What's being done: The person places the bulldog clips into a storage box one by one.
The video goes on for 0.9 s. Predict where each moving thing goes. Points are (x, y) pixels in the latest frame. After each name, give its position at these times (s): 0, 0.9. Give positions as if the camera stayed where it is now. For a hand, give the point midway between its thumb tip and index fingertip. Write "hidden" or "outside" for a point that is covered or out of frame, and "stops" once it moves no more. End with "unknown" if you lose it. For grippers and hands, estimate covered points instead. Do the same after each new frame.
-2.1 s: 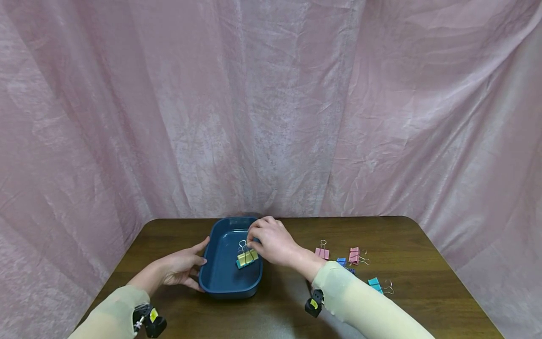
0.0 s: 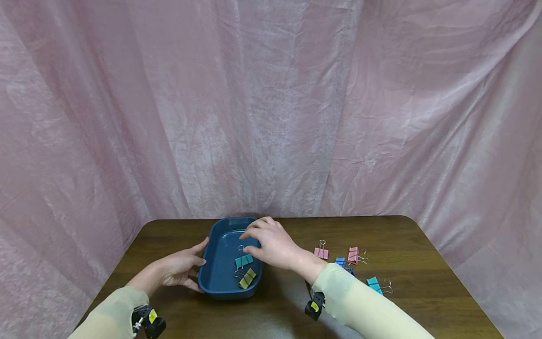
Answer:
right hand: (240, 244) (250, 227)

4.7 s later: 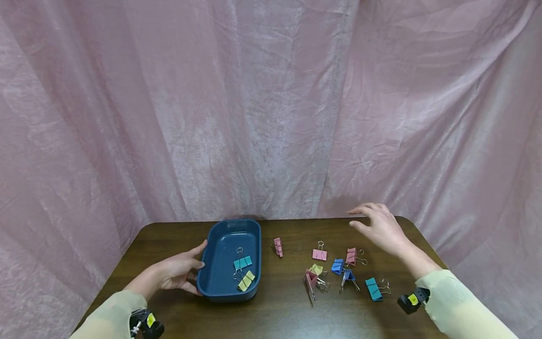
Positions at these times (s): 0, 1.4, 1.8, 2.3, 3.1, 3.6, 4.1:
right hand: (346, 217) (364, 231) (366, 236) (364, 244) (364, 250) stops

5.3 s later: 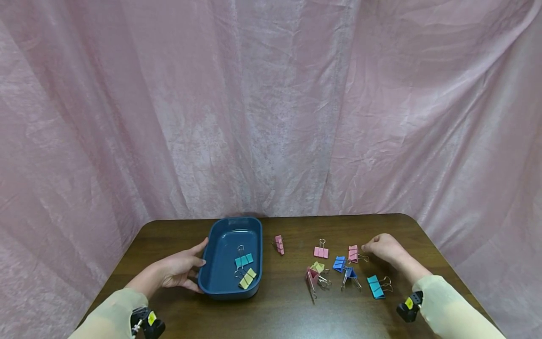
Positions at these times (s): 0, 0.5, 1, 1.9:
pink bulldog clip: (353, 253) (353, 253) (353, 253) (351, 241)
right hand: (361, 249) (362, 248) (359, 246) (354, 231)

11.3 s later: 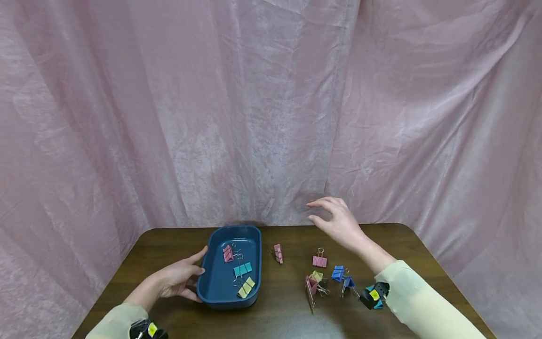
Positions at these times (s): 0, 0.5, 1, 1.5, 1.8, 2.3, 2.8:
right hand: (305, 212) (314, 213) (319, 215) (321, 221) (322, 224) stops

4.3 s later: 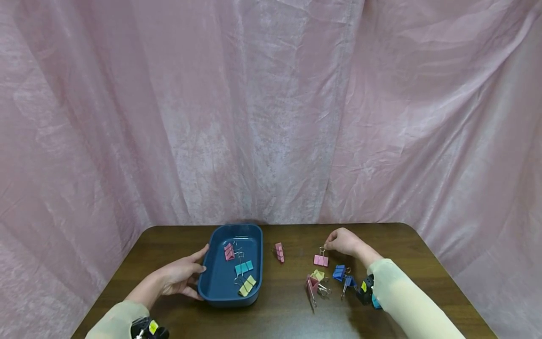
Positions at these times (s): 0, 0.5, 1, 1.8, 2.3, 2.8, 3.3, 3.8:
pink bulldog clip: (321, 261) (321, 260) (321, 261) (320, 261) (320, 261) (320, 254) (318, 246) (318, 243)
right hand: (323, 247) (322, 248) (323, 249) (322, 251) (322, 250) (322, 245) (320, 237) (320, 233)

